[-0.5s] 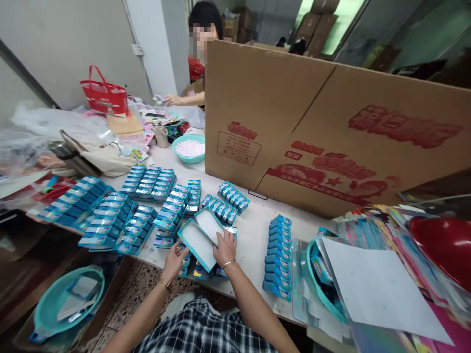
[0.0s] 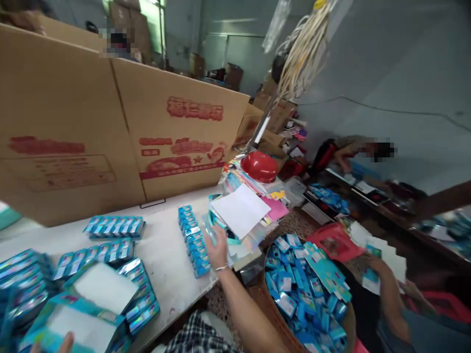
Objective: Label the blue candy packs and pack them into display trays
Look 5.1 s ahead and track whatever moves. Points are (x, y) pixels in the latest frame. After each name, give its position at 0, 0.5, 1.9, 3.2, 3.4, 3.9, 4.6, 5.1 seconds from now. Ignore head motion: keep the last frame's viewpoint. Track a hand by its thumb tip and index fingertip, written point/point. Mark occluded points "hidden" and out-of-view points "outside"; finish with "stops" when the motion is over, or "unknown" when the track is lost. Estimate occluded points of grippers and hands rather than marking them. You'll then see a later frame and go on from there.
white-backed holographic label sheet: (241, 210) (242, 217) (201, 328) outside outside (216, 343) (235, 289) (225, 304)
teal and white display tray: (84, 317) (92, 299) (87, 312) stops
right hand: (209, 236)/(211, 227) (256, 205)/(255, 209) unknown

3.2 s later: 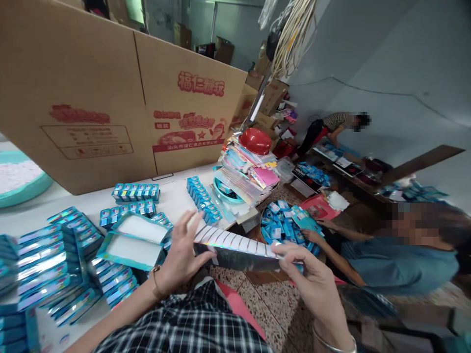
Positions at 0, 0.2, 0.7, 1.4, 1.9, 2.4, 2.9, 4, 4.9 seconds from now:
white-backed holographic label sheet: (239, 251) (245, 268) (234, 248) (245, 218) (237, 227) (230, 228) (231, 233) (232, 233) (236, 231)
left hand: (212, 247)/(205, 221) (219, 261)/(222, 264) (209, 227)/(210, 229) (224, 209)/(225, 209) (227, 213)/(220, 221) (234, 212)/(231, 222) (235, 211)/(242, 213) (235, 206)/(237, 192) (237, 208)/(239, 192)
right hand: (284, 260)/(285, 263) (283, 255)/(285, 256) (257, 228)/(258, 231) (260, 199)/(261, 202) (248, 202)/(249, 203) (232, 213)/(224, 202) (239, 222)/(231, 210) (244, 225)/(235, 212) (245, 215)/(243, 200)

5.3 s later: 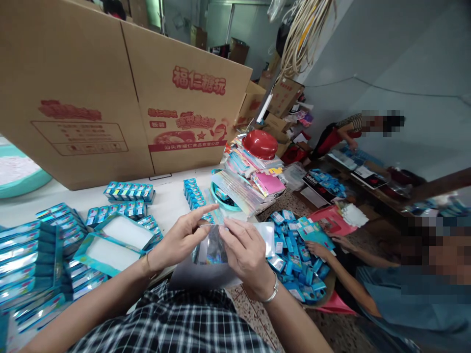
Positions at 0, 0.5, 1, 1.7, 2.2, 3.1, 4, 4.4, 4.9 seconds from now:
white-backed holographic label sheet: (213, 255) (212, 255) (207, 253) (207, 243) (194, 247) (103, 252) (108, 250) stops
holographic label strip: hidden hidden hidden hidden hidden hidden (222, 195) (216, 195) (205, 197)
left hand: (213, 227)/(219, 205) (213, 224)/(218, 205) (215, 217)/(214, 194) (198, 205)/(198, 188) (193, 200)/(196, 185) (112, 192)/(104, 196) (218, 197)/(221, 191) (212, 197)/(215, 198) (200, 197)/(204, 198)
right hand: (228, 240)/(218, 230) (225, 238)/(219, 232) (228, 224)/(229, 199) (233, 224)/(240, 199) (199, 212)/(190, 190) (234, 200)/(230, 178) (230, 208)/(223, 197) (218, 200)/(215, 195) (207, 200)/(206, 198)

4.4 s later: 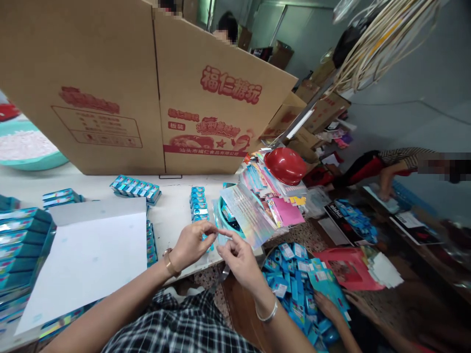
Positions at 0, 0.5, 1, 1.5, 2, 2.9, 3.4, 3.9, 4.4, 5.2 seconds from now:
holographic label strip: (219, 232) (206, 230) (201, 233) (218, 226) (222, 224) (201, 235) (198, 229) (198, 225) stops
left hand: (214, 233)/(218, 235) (200, 229)/(204, 231) (194, 231)/(198, 235) (216, 237)/(218, 208) (220, 218)/(222, 221) (197, 231)/(202, 230) (192, 227)/(193, 229) (194, 224)/(194, 225) (195, 224)/(194, 226) (198, 227)/(210, 236)
right hand: (220, 245)/(219, 231) (207, 237)/(207, 231) (207, 237)/(206, 239) (226, 227)/(224, 232) (230, 230)/(230, 234) (210, 234)/(212, 241) (203, 226)/(204, 231) (204, 222)/(205, 227) (204, 223)/(208, 221) (212, 217)/(212, 224)

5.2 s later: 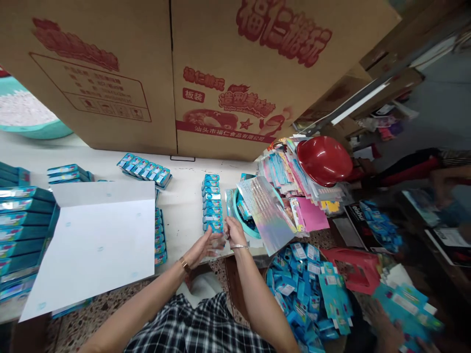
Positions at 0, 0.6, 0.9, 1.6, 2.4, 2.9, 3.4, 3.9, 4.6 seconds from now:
white-backed holographic label sheet: (99, 243) (99, 243) (99, 243) (99, 243) (99, 243) (99, 243) (100, 260) (106, 258) (110, 252)
holographic label strip: (222, 233) (210, 231) (209, 226) (210, 226) (212, 226) hidden hidden hidden hidden
left hand: (211, 227)/(223, 236) (206, 228)/(207, 237) (206, 224)/(205, 232) (206, 225)/(206, 232) (210, 221)/(208, 234) (92, 222)/(103, 220) (94, 224)/(103, 223) (109, 223)/(114, 219) (107, 219)/(118, 210)
right hand: (227, 216)/(225, 222) (217, 226)/(221, 221) (218, 223)/(219, 219) (218, 222)/(217, 220) (222, 224)/(221, 217) (155, 204)/(163, 188) (126, 240)/(122, 239) (118, 211)/(115, 209) (120, 216)/(116, 214)

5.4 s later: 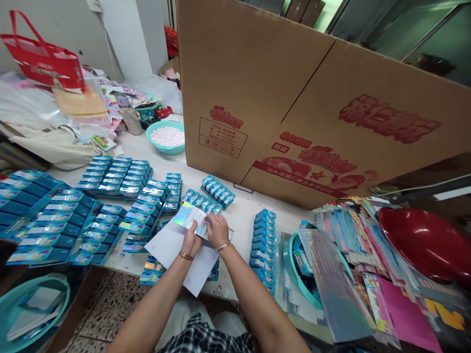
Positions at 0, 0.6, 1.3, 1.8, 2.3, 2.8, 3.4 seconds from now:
white-backed holographic label sheet: (190, 245) (190, 245) (188, 246) (186, 243) (191, 234) stops
holographic label strip: hidden hidden hidden (234, 243) (266, 280) (268, 272) (265, 270)
left hand: (196, 220)/(201, 214) (195, 220)/(200, 213) (195, 220)/(199, 213) (192, 227)/(201, 228) (264, 276)/(259, 282) (265, 269)/(265, 272) (262, 268)/(262, 273)
right hand: (209, 222)/(205, 218) (208, 225)/(205, 221) (206, 224)/(204, 224) (247, 245)/(246, 245) (274, 282)/(272, 285) (278, 274)/(273, 277) (274, 273)/(269, 275)

